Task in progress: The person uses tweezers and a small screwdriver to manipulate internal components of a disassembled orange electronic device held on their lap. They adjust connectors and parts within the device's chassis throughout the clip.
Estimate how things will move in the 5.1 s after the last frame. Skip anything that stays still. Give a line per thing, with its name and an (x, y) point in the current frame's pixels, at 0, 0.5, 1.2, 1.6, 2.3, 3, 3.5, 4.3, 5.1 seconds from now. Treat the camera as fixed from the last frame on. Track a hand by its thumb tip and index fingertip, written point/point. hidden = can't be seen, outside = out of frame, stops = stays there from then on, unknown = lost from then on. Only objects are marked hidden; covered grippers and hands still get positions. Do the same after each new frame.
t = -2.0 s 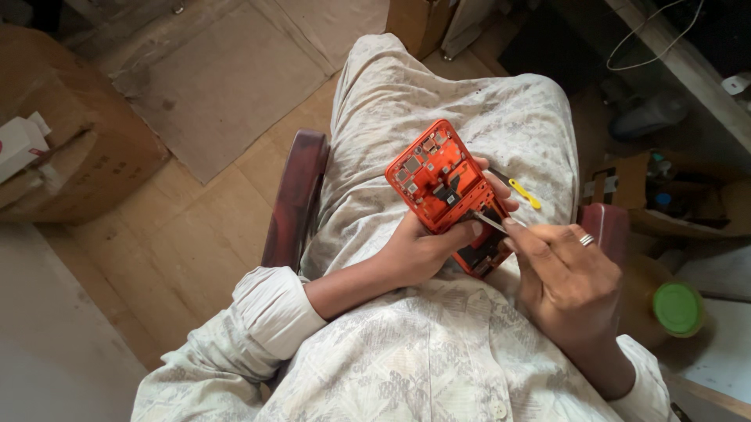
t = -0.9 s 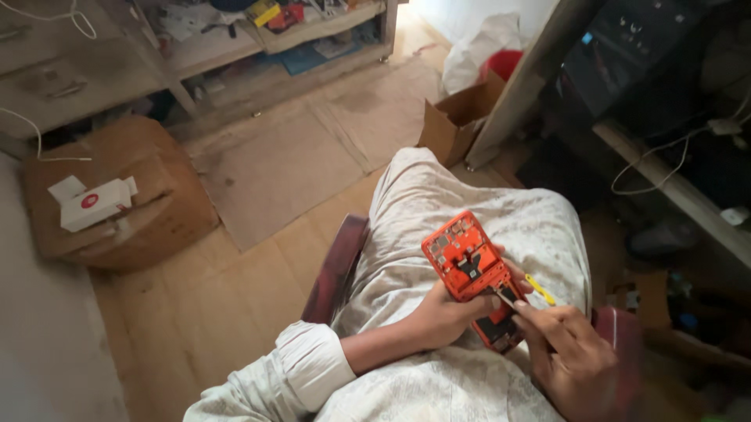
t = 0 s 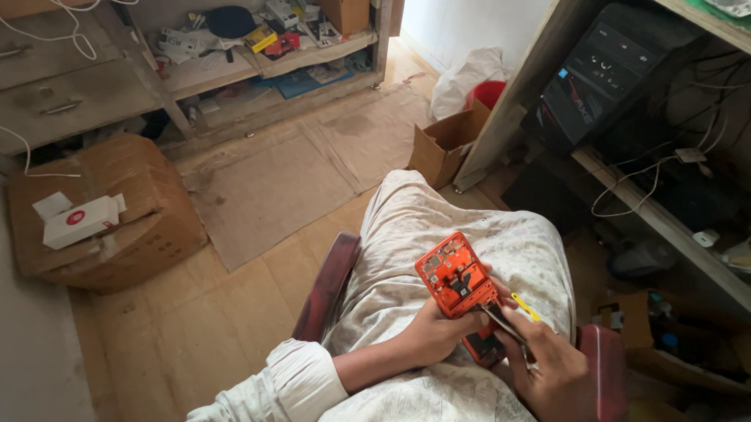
metal tweezers: (507, 327) (506, 328) (508, 329) (512, 323) (508, 343) (505, 340) (513, 350) stops
left hand: (486, 319)/(491, 272) (484, 322)/(489, 271) (489, 318)/(493, 268) (494, 318)/(498, 268) (488, 326)/(489, 273) (488, 331)/(488, 273) (486, 319)/(484, 274) (483, 321)/(476, 261) (489, 323)/(480, 266)
right hand: (501, 333)/(507, 312) (502, 334)/(508, 320) (503, 333)/(512, 322) (512, 334)/(516, 316) (505, 341)/(512, 331) (506, 345)/(504, 328) (509, 353)/(518, 341) (519, 359)/(520, 345) (529, 356)/(538, 359)

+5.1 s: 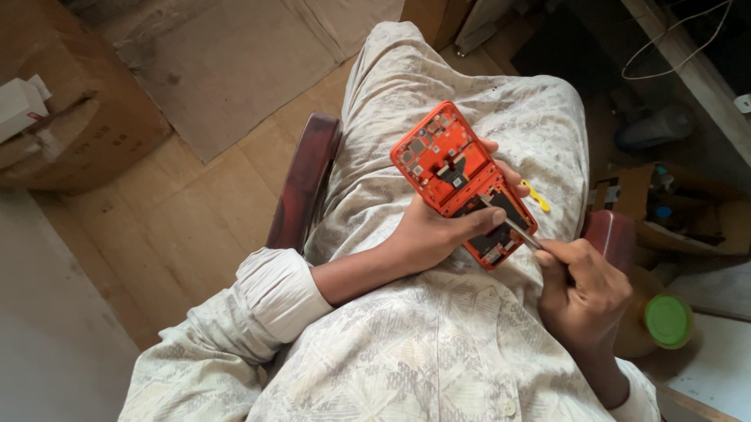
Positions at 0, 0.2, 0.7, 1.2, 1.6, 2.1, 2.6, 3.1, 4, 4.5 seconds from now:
metal tweezers: (527, 238) (531, 243) (524, 240) (525, 247) (524, 242) (523, 249) (525, 248) (526, 245) (527, 247) (513, 256)
left hand: (502, 216)/(496, 147) (507, 222)/(501, 151) (497, 207)/(494, 149) (505, 220)/(505, 151) (500, 212)/(498, 150) (505, 218)/(505, 160) (503, 215)/(504, 154) (502, 215)/(497, 160) (499, 213)/(497, 152) (508, 225)/(506, 153)
right hand: (539, 245)/(547, 247) (548, 248)/(545, 254) (531, 255)/(539, 256) (541, 251)/(531, 255) (532, 254)/(534, 253) (535, 258)/(522, 265) (534, 257)/(532, 252) (534, 262)/(540, 256) (528, 260)/(541, 246) (531, 262)/(527, 260)

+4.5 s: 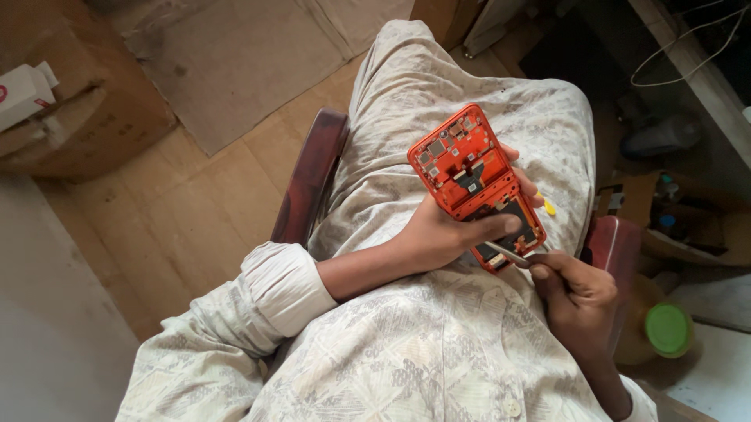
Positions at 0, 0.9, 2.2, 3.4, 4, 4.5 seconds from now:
orange disassembled flip phone: (476, 186) (459, 175) (479, 199) (479, 206) stops
metal tweezers: (518, 259) (574, 246) (554, 255) (521, 248) stops
left hand: (515, 227)/(515, 155) (457, 174)/(484, 125) (462, 217)/(501, 157) (467, 227)/(505, 166) (469, 223)/(508, 172) (469, 226)/(508, 172)
right hand: (535, 265)/(531, 263) (559, 290)/(550, 256) (561, 270)/(578, 233) (522, 256)/(517, 230) (529, 256)/(521, 228) (522, 255)/(526, 240)

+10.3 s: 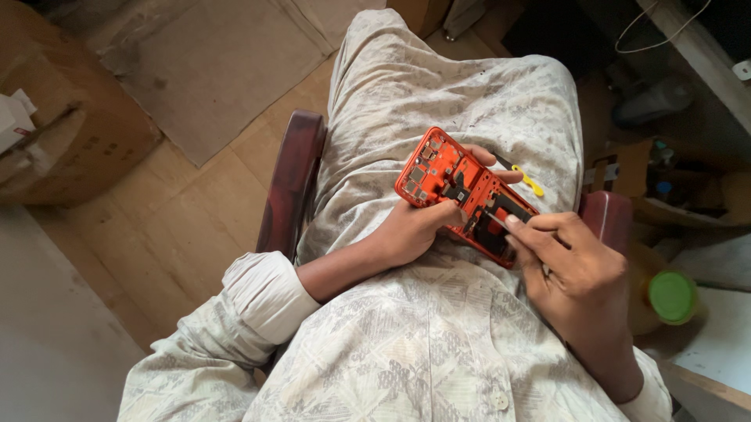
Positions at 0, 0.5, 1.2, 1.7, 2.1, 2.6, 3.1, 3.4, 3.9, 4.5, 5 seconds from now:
right hand: (514, 239)/(512, 219) (516, 231)/(518, 204) (505, 240)/(498, 215) (510, 246)/(496, 218) (506, 243)/(503, 218) (514, 241)/(516, 226) (514, 239)/(507, 219) (513, 241)/(503, 216) (526, 247)/(507, 215) (511, 241)/(502, 217) (514, 236)/(513, 217)

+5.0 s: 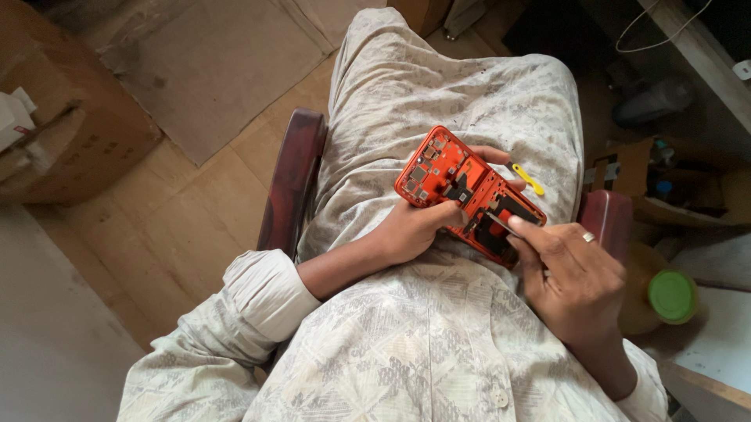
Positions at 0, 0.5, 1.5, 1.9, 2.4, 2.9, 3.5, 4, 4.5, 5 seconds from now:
right hand: (515, 236)/(514, 216) (518, 235)/(521, 221) (516, 237)/(519, 221) (512, 241)/(514, 224) (513, 240)/(524, 226) (516, 237)/(523, 222) (518, 235)/(526, 223) (516, 241)/(525, 225) stops

